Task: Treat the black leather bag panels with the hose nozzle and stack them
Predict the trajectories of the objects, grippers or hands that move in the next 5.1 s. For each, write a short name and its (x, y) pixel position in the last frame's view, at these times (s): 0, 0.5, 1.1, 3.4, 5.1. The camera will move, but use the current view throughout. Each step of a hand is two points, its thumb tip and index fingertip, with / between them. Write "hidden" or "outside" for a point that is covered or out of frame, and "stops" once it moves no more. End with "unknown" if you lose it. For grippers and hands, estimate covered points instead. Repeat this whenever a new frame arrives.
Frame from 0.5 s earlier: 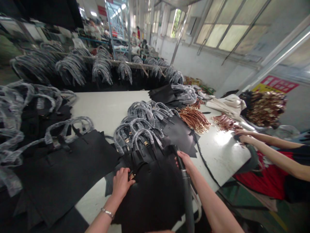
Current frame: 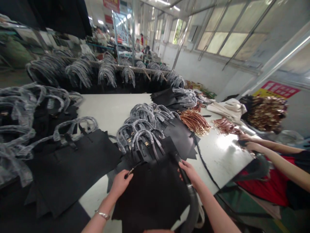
black hose nozzle: (179, 164) (184, 182) (186, 183) (146, 159) (174, 167)
black leather bag panel with handle: (151, 193) (99, 195) (147, 181) (132, 186) (139, 190)
left hand: (133, 174)/(132, 177) (80, 175)/(88, 165) (154, 190)/(158, 182) (155, 188)/(150, 179) (160, 165)/(156, 167)
right hand: (179, 162)/(178, 160) (185, 182)/(185, 178) (188, 191)/(189, 181) (146, 163)/(147, 156) (173, 174)/(178, 167)

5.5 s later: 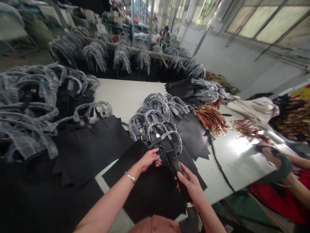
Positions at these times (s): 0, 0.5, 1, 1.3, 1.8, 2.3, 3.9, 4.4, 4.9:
black hose nozzle: (175, 164) (173, 161) (177, 167) (177, 170) (173, 172) (159, 160) (145, 166) (151, 164) (157, 162)
black leather bag panel with handle: (145, 184) (144, 186) (142, 189) (124, 161) (110, 137) (105, 134) stops
left hand: (162, 157)/(162, 151) (156, 152)/(155, 148) (145, 155)/(145, 151) (111, 140)/(110, 133) (119, 143)/(111, 138) (110, 138)/(107, 131) (149, 187)/(153, 181) (149, 188)/(153, 182) (148, 185)/(154, 181)
right hand: (178, 172)/(179, 163) (175, 166)/(177, 158) (177, 173)/(181, 166) (179, 177)/(181, 169) (176, 178)/(175, 171) (161, 168)/(163, 159) (148, 169)/(149, 164) unknown

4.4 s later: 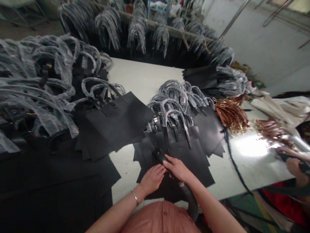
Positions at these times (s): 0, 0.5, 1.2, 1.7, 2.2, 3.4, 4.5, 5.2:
black hose nozzle: (168, 155) (175, 155) (190, 166) (200, 161) (205, 159) (180, 136) (196, 142) (195, 174)
black leather bag panel with handle: (177, 162) (177, 162) (177, 162) (177, 162) (177, 162) (175, 161) (183, 163) (182, 179)
left hand: (162, 176)/(166, 171) (161, 174)/(168, 170) (176, 174)/(179, 168) (177, 172)/(180, 167) (177, 171)/(181, 166) (171, 137)/(173, 130) (177, 129)/(181, 133) (187, 166)/(181, 158)

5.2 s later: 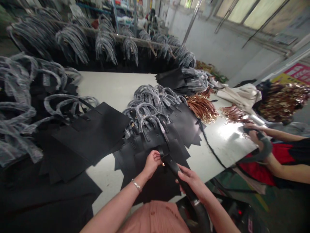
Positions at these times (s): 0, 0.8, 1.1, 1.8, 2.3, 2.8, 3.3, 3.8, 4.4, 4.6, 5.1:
black hose nozzle: (172, 166) (185, 154) (185, 147) (203, 189) (202, 185) (201, 173) (198, 168) (169, 168) (164, 160) (163, 158) (154, 161)
black leather bag panel with handle: (156, 173) (159, 172) (158, 170) (158, 169) (157, 169) (135, 177) (150, 176) (147, 177) (144, 176) (144, 175) (142, 175)
left hand: (165, 161)/(159, 155) (148, 156)/(145, 148) (150, 156)/(145, 150) (147, 155)/(143, 151) (146, 155)/(143, 153) (142, 147)/(140, 131) (163, 156)/(163, 150) (155, 167)/(157, 162) (156, 168)/(158, 164) (151, 172)/(157, 168) (149, 178)/(156, 172)
right hand: (178, 170)/(175, 163) (186, 155)/(185, 152) (186, 144)/(184, 143) (208, 193)/(205, 189) (205, 185)/(202, 182) (205, 180)/(203, 174) (201, 175)/(201, 169) (172, 171)/(171, 166) (168, 166)/(167, 159) (166, 165)/(166, 157) (157, 165)/(157, 159)

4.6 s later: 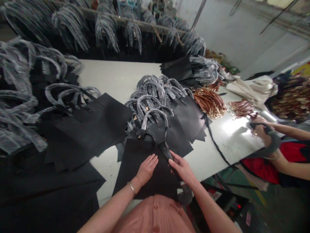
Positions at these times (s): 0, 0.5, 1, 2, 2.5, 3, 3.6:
black hose nozzle: (166, 152) (156, 155) (149, 157) (133, 155) (165, 151) (167, 149) (164, 144)
left hand: (153, 166)/(160, 162) (151, 170)/(158, 166) (154, 171)/(158, 169) (152, 171)/(156, 166) (155, 134)/(153, 134) (154, 141)/(153, 135) (149, 143)/(151, 138)
right hand: (169, 159)/(169, 151) (160, 160)/(159, 153) (151, 161)/(151, 154) (131, 162)/(132, 150) (168, 163)/(169, 151) (168, 156)/(169, 147) (163, 145)/(163, 139)

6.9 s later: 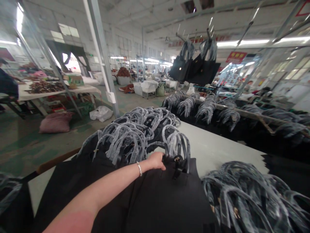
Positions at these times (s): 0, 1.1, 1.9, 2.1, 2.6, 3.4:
black leather bag panel with handle: (167, 197) (142, 129) (146, 129) (151, 135) stops
stack of black leather bag panels: (165, 204) (142, 130) (143, 131) (147, 136) stops
left hand: (164, 170)/(163, 161) (151, 107)/(148, 100) (157, 137)/(157, 132) (180, 181)/(184, 174) outside outside

